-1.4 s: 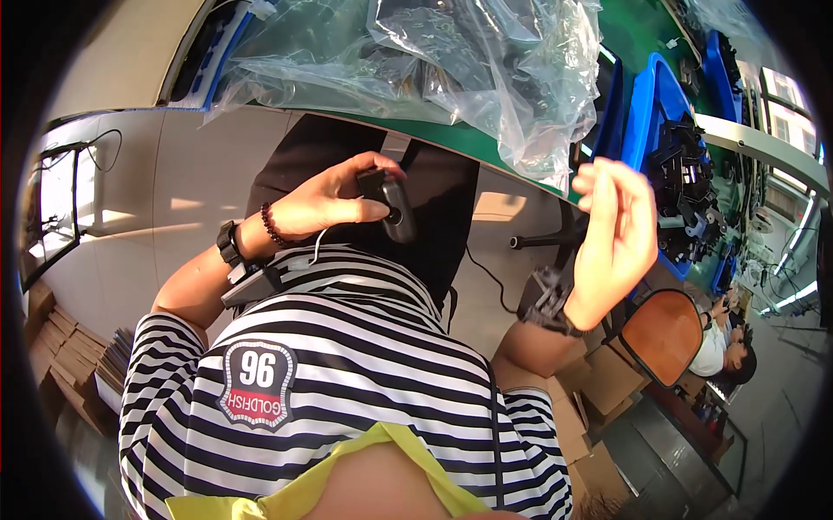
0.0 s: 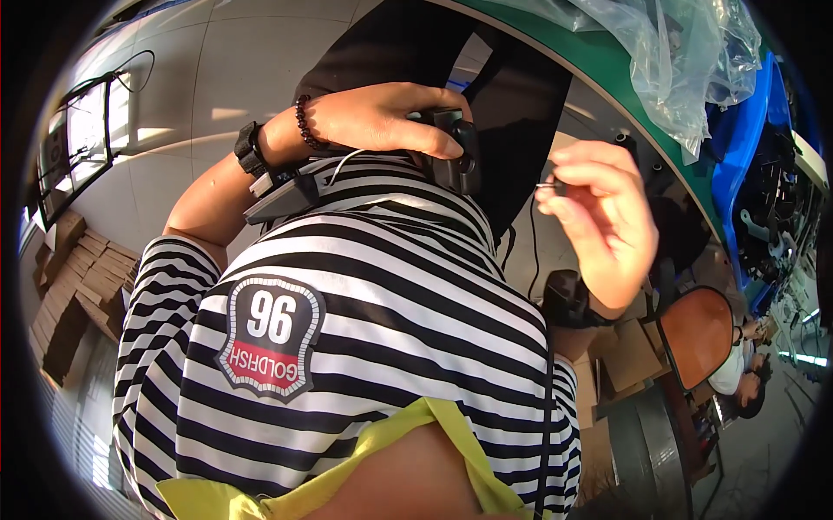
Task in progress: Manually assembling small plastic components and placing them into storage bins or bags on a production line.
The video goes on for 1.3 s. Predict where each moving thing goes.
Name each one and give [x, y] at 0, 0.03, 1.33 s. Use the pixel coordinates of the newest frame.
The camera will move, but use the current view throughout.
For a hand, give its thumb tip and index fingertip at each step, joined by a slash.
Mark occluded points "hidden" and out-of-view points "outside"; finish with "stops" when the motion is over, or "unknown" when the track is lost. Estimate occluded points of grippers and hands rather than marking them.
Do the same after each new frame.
small black part with metal pin: [553, 186] [525, 179] hidden
right hand: [583, 218]/[598, 187] [544, 200]/[551, 172] [453, 170]/[478, 163]

